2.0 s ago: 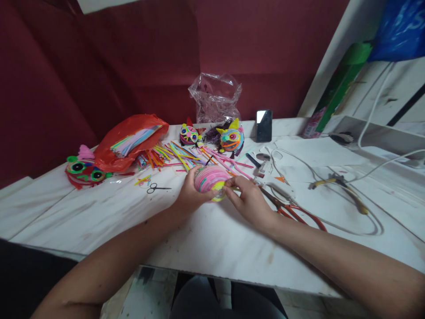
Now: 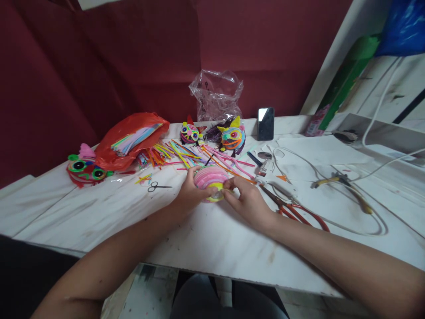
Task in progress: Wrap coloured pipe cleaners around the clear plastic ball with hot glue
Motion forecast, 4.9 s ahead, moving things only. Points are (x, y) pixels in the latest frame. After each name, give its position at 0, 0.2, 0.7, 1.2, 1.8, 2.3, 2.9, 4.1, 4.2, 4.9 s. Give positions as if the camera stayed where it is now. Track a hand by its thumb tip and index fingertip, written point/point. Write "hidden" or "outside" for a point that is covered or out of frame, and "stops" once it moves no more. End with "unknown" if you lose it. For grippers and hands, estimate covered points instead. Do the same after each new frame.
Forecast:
left hand: (218, 189)/(202, 169) (216, 186)/(203, 170) (212, 177)/(203, 170) (216, 184)/(204, 169) (215, 182)/(206, 172) (211, 178)/(205, 170) (217, 186)/(202, 167) (208, 174)/(205, 170) (209, 174)/(205, 169) (198, 168)/(193, 177)
right hand: (227, 190)/(225, 192) (227, 189)/(226, 191) (228, 187)/(230, 189) (228, 185)/(230, 187) (231, 178)/(229, 178) (228, 180)/(225, 171) (228, 185)/(228, 188) (228, 186)/(230, 190) stops

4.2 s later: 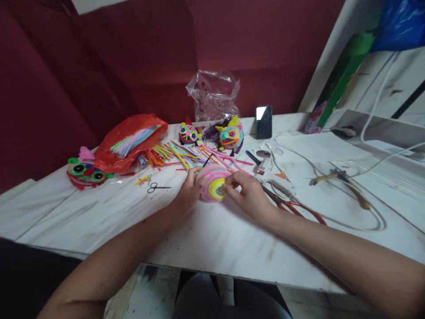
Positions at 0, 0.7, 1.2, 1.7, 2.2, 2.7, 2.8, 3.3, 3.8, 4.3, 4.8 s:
ball wrapped in pink and yellow pipe cleaners: (214, 184) (211, 183) (212, 183) (212, 182) (211, 181) (212, 183) (213, 183) (213, 183) (212, 183) (203, 177) (201, 174)
left hand: (207, 173)/(203, 169) (196, 168)/(191, 177) (196, 172)/(191, 178) unknown
right hand: (225, 186)/(227, 190) (225, 188)/(226, 191) (225, 188)/(228, 192) (226, 184)/(228, 187) (226, 185)/(225, 188) (227, 186)/(226, 191) (227, 186)/(227, 190) (228, 186)/(227, 189) (229, 179)/(226, 183) (277, 154)/(277, 156) (269, 180)/(271, 180)

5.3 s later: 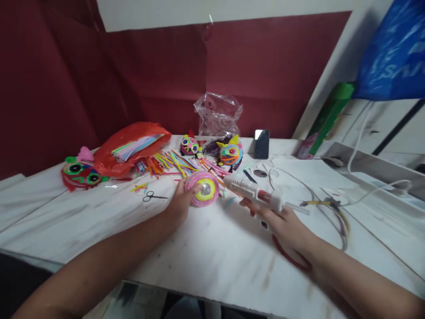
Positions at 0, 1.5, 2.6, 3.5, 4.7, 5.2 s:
white hot glue gun: (258, 195) (245, 205) (247, 204) (244, 207) (247, 206) (248, 206)
right hand: (252, 202)/(244, 204) (242, 216)/(242, 222) (244, 214)/(240, 217) (242, 217)/(242, 223) stops

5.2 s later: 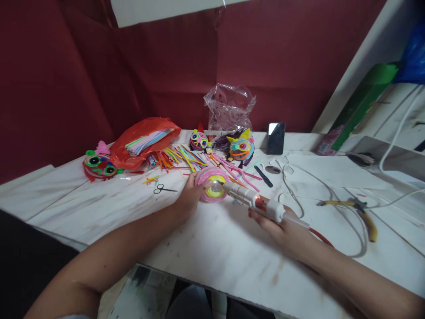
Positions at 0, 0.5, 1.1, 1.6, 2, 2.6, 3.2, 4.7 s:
white hot glue gun: (258, 202) (258, 203) (254, 202) (259, 201) (260, 202) (282, 188) (286, 200) (286, 200)
left hand: (213, 181)/(205, 173) (213, 181)/(205, 173) (213, 181)/(204, 173) (211, 179)/(203, 172) (209, 177)/(202, 171) (209, 179)/(203, 173) (217, 190)/(207, 175) (218, 190)/(208, 176)
right hand: (254, 212)/(252, 218) (253, 214)/(252, 220) (253, 214)/(251, 221) (255, 211)/(251, 216) (255, 210)/(251, 215) (283, 201)/(292, 204) (230, 190)/(225, 191) (230, 200)/(218, 196)

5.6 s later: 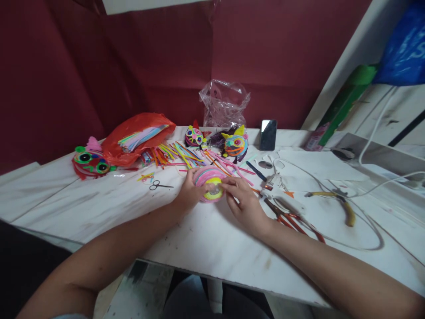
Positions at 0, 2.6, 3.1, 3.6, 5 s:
ball wrapped in pink and yellow pipe cleaners: (210, 184) hidden (187, 208) (190, 210) (186, 213)
yellow pipe cleaner: hidden hidden hidden (191, 149) (197, 139)
right hand: (228, 193)/(215, 187) (252, 176)/(252, 174) (193, 170)/(195, 164) (201, 157)/(203, 158) (197, 137)/(206, 142)

